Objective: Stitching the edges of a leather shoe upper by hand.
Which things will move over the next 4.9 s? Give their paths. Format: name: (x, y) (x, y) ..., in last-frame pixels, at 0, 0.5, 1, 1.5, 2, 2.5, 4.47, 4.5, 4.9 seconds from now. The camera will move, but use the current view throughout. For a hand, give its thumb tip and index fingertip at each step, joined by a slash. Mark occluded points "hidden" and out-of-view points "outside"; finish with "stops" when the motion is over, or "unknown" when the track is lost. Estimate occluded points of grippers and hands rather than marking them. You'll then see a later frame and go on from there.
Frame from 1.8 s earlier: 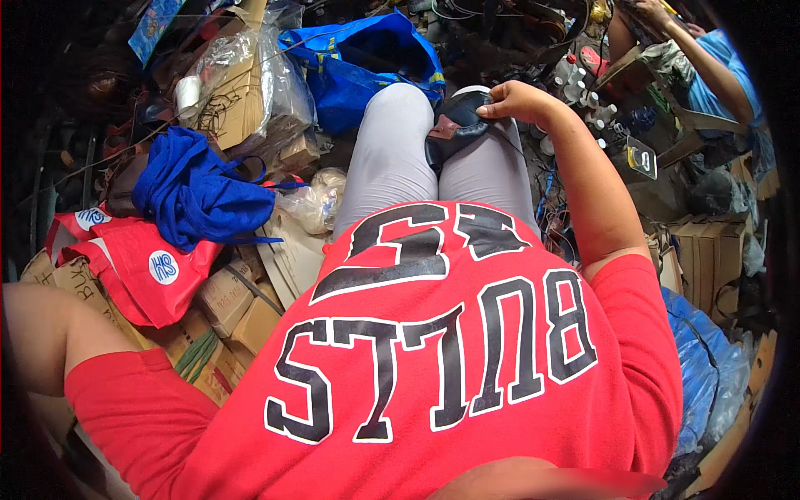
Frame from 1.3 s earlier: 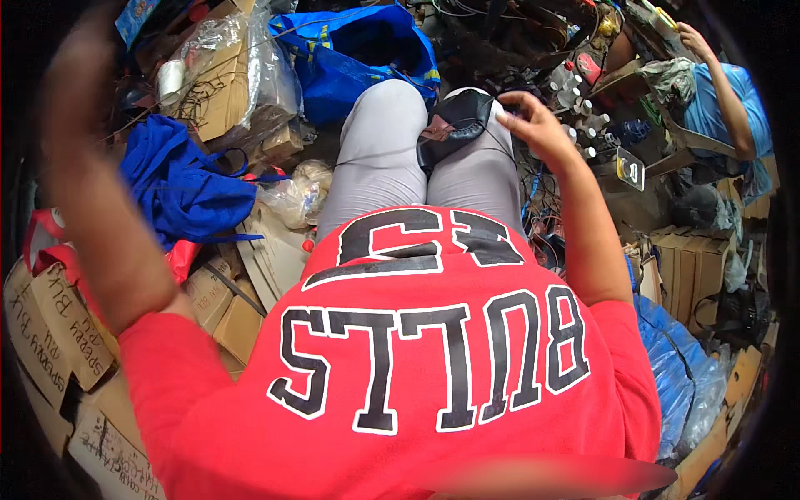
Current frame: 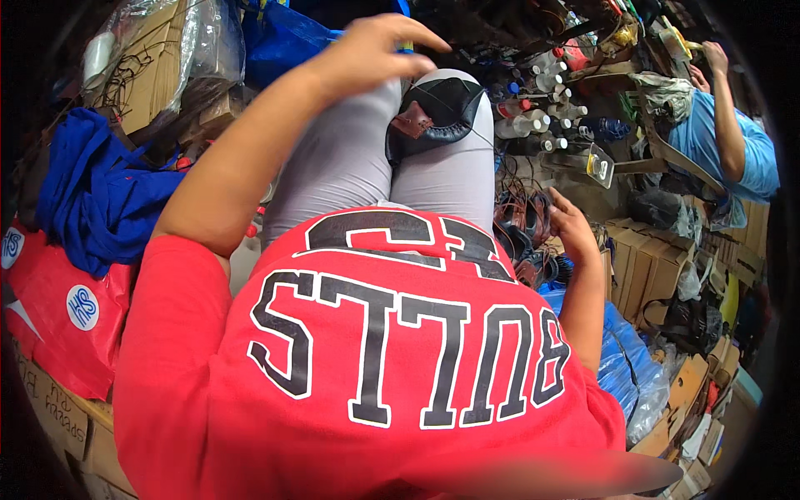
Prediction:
left hand: (421, 70)/(436, 49) (463, 110)/(470, 103) (459, 110)/(474, 106) (469, 110)/(480, 110) (471, 110)/(479, 109) (474, 114)/(483, 111) (434, 112)/(444, 106) stops
right hand: (547, 203)/(542, 188) (496, 133)/(492, 122) (490, 132)/(487, 122) (492, 128)/(489, 125) (498, 137)/(485, 121) (500, 127)/(488, 115) (495, 132)/(478, 117) (496, 131)/(478, 117) (500, 128)/(478, 118)

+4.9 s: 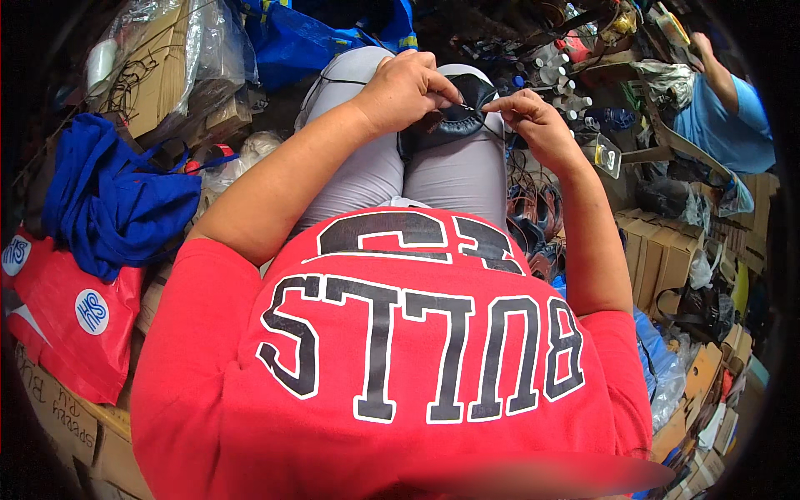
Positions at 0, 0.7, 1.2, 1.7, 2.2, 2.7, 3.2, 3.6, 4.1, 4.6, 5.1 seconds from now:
black stitching thread with needles: (482, 121) (486, 127) (484, 126) (483, 122) (486, 124) (486, 125) (486, 129) (466, 107) (478, 118) (482, 124) (486, 127)
left hand: (441, 103)/(455, 96) (448, 102)/(460, 102) (448, 101)/(465, 99) (440, 104)/(453, 98) (442, 105)/(455, 101) (447, 108)/(460, 104) (460, 97)/(463, 100) (416, 92)/(425, 87) (443, 102)/(455, 97) (442, 104)/(457, 101) (445, 106)/(459, 102)
right hand: (509, 120)/(487, 110) (511, 128)/(488, 113) (499, 124)/(486, 110) (505, 125)/(487, 113) (504, 125)/(488, 111) (502, 127)/(489, 113) (500, 124)/(485, 113) (499, 133)/(486, 115) (501, 131)/(485, 113) (508, 124)/(486, 110) (512, 134)/(486, 114)

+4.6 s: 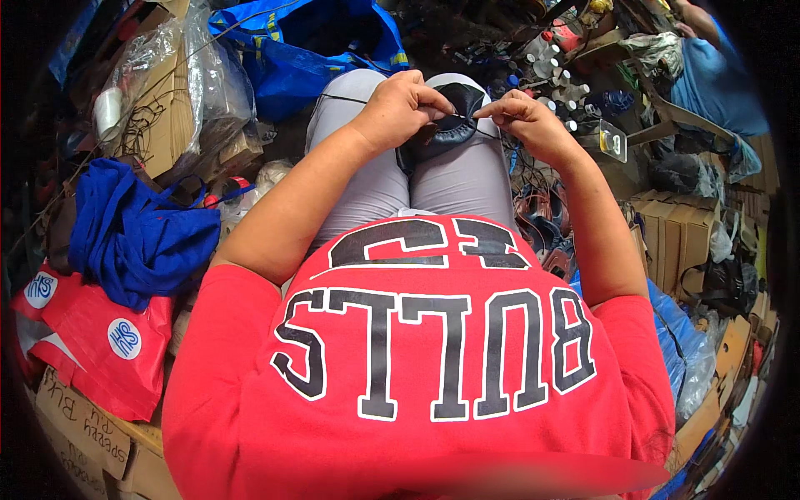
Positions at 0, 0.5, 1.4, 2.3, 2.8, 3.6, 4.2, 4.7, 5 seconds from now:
black stitching thread with needles: (478, 129) (481, 131) (480, 135) (473, 127) (472, 123) (460, 115) (483, 146) (477, 135) (479, 129)
left hand: (436, 116)/(450, 110) (439, 117)/(452, 111) (448, 122)/(456, 112) (462, 120)/(462, 111) (437, 115)/(439, 114) (410, 115)/(412, 109) (453, 118)/(460, 142) (61, 144)/(57, 145) (374, 122)/(387, 91)
right hand: (502, 125)/(480, 115) (509, 134)/(480, 119) (488, 137)/(474, 118) (475, 120)/(475, 113) (488, 135)/(489, 131) (495, 117)/(493, 116) (504, 69)/(484, 91) (660, 243)/(663, 239) (529, 166)/(521, 131)

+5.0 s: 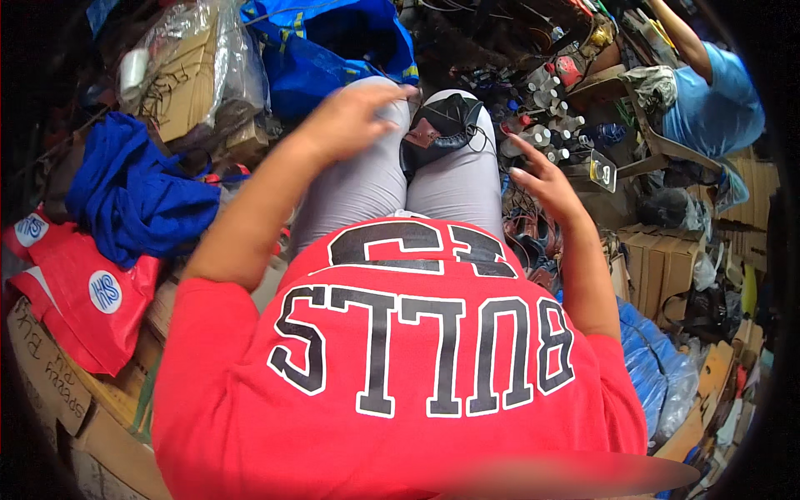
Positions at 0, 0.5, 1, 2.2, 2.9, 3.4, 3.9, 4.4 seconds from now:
left hand: (383, 121)/(399, 95) (387, 137)/(400, 108) (279, 99)/(278, 112) (463, 127)/(461, 119) (452, 131)/(451, 119) (448, 94)/(460, 71) (466, 125)/(465, 116) (459, 129)/(473, 126)
right hand: (520, 179)/(516, 147) (497, 136)/(506, 154) (538, 153)/(534, 161) (480, 140)/(476, 138) (506, 140)/(501, 141) (514, 124)/(512, 120) (489, 128)/(487, 125) (486, 147)/(482, 136)

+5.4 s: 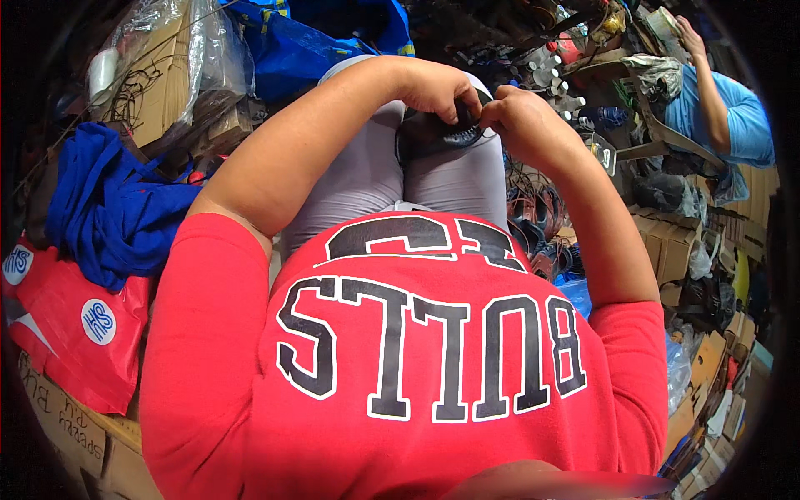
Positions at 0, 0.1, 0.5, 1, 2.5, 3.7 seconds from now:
black leather shoe upper: (440, 130) (441, 131) (440, 126) (459, 119) (451, 118) (451, 134)
black stitching thread with needles: (482, 132) (483, 136) (475, 109) (497, 131) (498, 137) (489, 131)
left hand: (454, 122)/(476, 118) (452, 120)/(477, 116) (463, 105)/(477, 99) (447, 119)/(452, 106) (402, 88)/(417, 60) (484, 121)/(481, 100)
right hand: (501, 124)/(488, 123) (499, 123)/(488, 121) (484, 126)/(483, 121) (483, 150)/(489, 129) (535, 129)/(535, 93) (490, 143)/(498, 152)

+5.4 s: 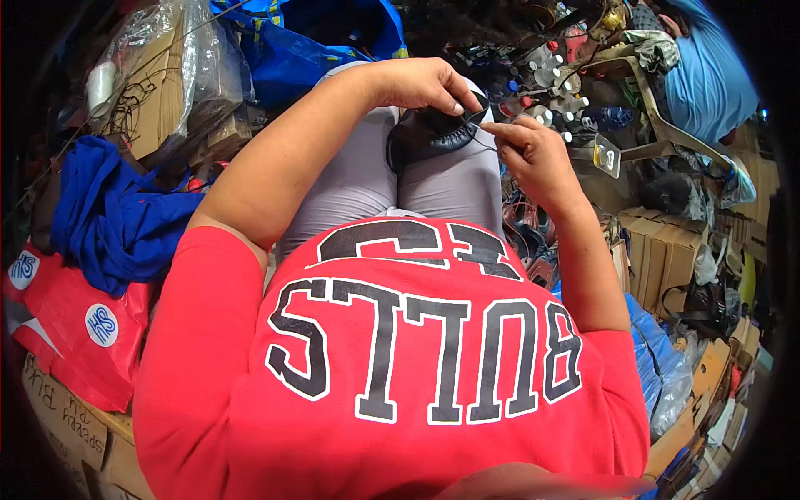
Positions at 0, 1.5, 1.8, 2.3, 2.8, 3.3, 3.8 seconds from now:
black stitching thread with needles: (484, 142) (463, 115) (460, 114) (465, 119) (478, 138) stops
left hand: (458, 116)/(478, 111) (407, 94)/(444, 87) (428, 124)/(436, 116) (436, 122)/(445, 114) (434, 116)/(450, 111) stops
right hand: (504, 145)/(488, 127) (490, 154)/(476, 131) (482, 161)/(473, 132) (490, 157)/(478, 131) (512, 140)/(482, 124) stops

